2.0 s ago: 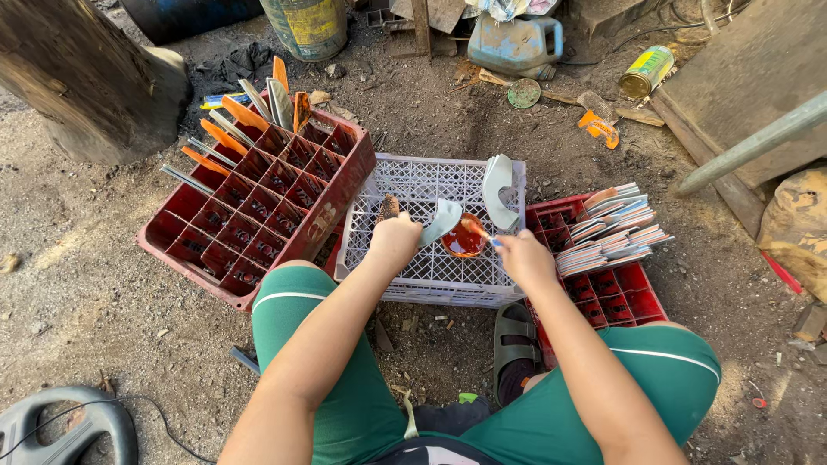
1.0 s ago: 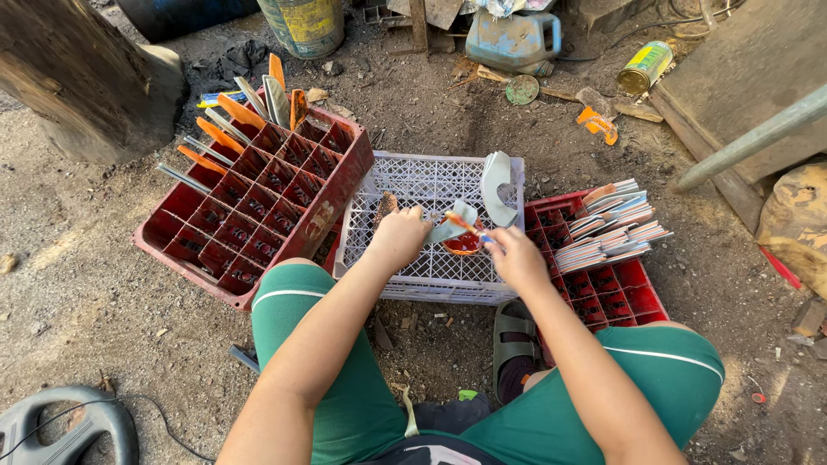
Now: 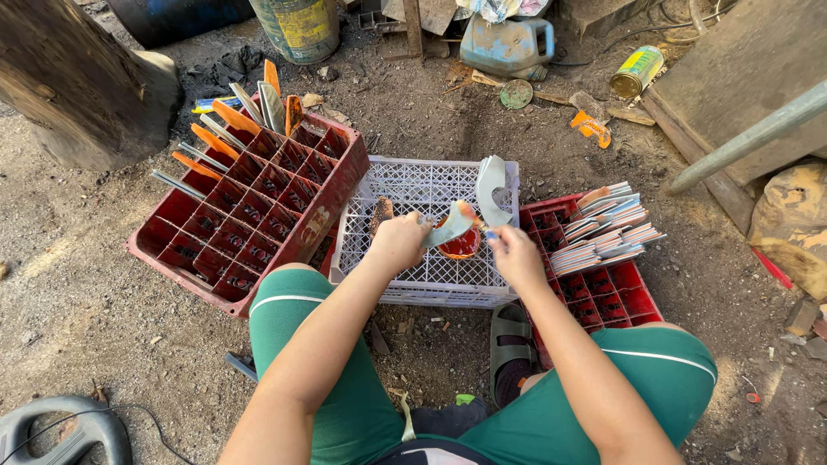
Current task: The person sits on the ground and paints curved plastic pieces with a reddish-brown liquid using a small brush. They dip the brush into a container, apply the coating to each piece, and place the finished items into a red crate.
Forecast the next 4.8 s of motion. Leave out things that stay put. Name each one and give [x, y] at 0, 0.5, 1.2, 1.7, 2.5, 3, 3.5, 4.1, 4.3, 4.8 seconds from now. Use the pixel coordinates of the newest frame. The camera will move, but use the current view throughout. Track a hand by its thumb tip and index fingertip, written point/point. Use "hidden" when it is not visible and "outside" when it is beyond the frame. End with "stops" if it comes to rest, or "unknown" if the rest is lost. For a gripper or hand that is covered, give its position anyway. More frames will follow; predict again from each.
grey curved plastic piece: [451, 226] [444, 220] [439, 209] [422, 204] [432, 237] [430, 239] [429, 240] [433, 241] [431, 239] [423, 230]
blue-handled toothbrush: [483, 227] [478, 232] [455, 243] [489, 225] [460, 230] [457, 232] [478, 242] [470, 227] stops
left hand: [419, 245]/[424, 229] [410, 240]/[421, 220] [407, 235]/[410, 224] [407, 233]/[401, 222] [417, 235]/[441, 234] [419, 235]/[443, 238] [416, 237]/[438, 240] [421, 240]/[443, 240] [418, 239]/[440, 238] [411, 234]/[434, 231]
right hand: [487, 244]/[489, 235] [486, 243]/[488, 236] [470, 255]/[469, 243] [504, 242]/[501, 230] [475, 240]/[475, 229] [476, 240]/[475, 229] [488, 248]/[491, 244] [473, 246]/[473, 236] [473, 245]/[473, 236] [481, 240]/[482, 233]

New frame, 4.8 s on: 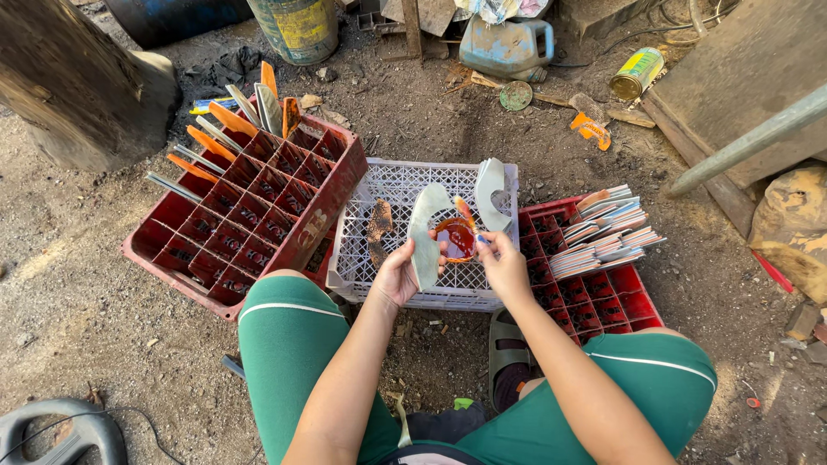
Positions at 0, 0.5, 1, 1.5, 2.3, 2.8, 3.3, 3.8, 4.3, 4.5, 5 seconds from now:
grey curved plastic piece: [423, 234] [433, 242] [433, 247] [433, 245] [422, 237] [432, 243] [432, 248] [427, 242] [387, 202] [273, 183] [155, 200]
blue-handled toothbrush: [476, 229] [467, 230] [469, 234] [476, 231] [476, 232] [466, 242] [484, 228] [491, 234] [469, 247] [462, 248] [443, 254]
left hand: [410, 238]/[434, 234] [418, 242]/[444, 244] [419, 241]/[445, 248] [419, 241]/[443, 245] [407, 237]/[434, 237] [416, 241]/[440, 242] [419, 245]/[443, 251] [413, 243]/[441, 245] [364, 240]/[362, 201] [242, 212]/[236, 160] [128, 199]/[133, 184]
right hand: [480, 244]/[482, 236] [480, 242]/[480, 233] [483, 241]/[482, 232] [480, 244]/[481, 236] [487, 240]/[485, 236] [484, 246]/[486, 239] [485, 237]/[488, 233] [497, 237]/[502, 236] [487, 246]/[492, 241] [482, 245]/[488, 234] [465, 250]/[478, 234]

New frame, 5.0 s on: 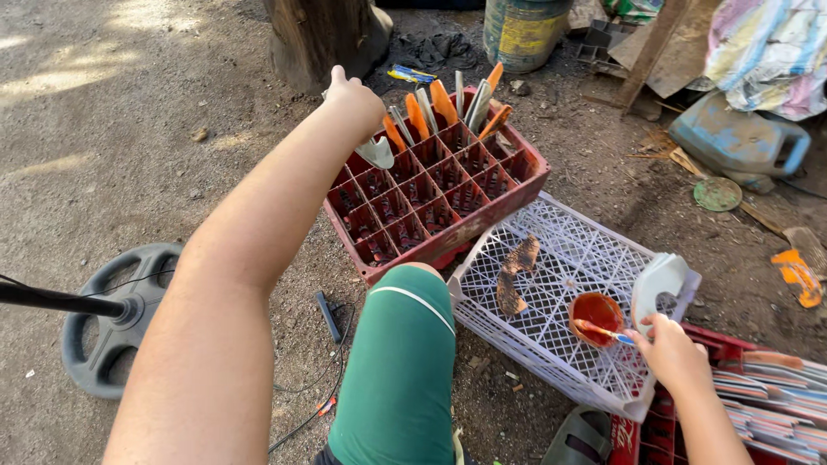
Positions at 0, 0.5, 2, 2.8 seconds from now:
grey curved plastic piece: [371, 149] [367, 152] [357, 156] [366, 167]
blue-handled toothbrush: [612, 335] [666, 321] stops
left hand: [353, 140]/[361, 127] [361, 144]/[366, 128] [365, 175]/[321, 98] [355, 156]/[350, 140]
right hand: [627, 335]/[649, 325] [581, 256]/[587, 249] [446, 202]/[449, 196] [517, 257]/[523, 254]

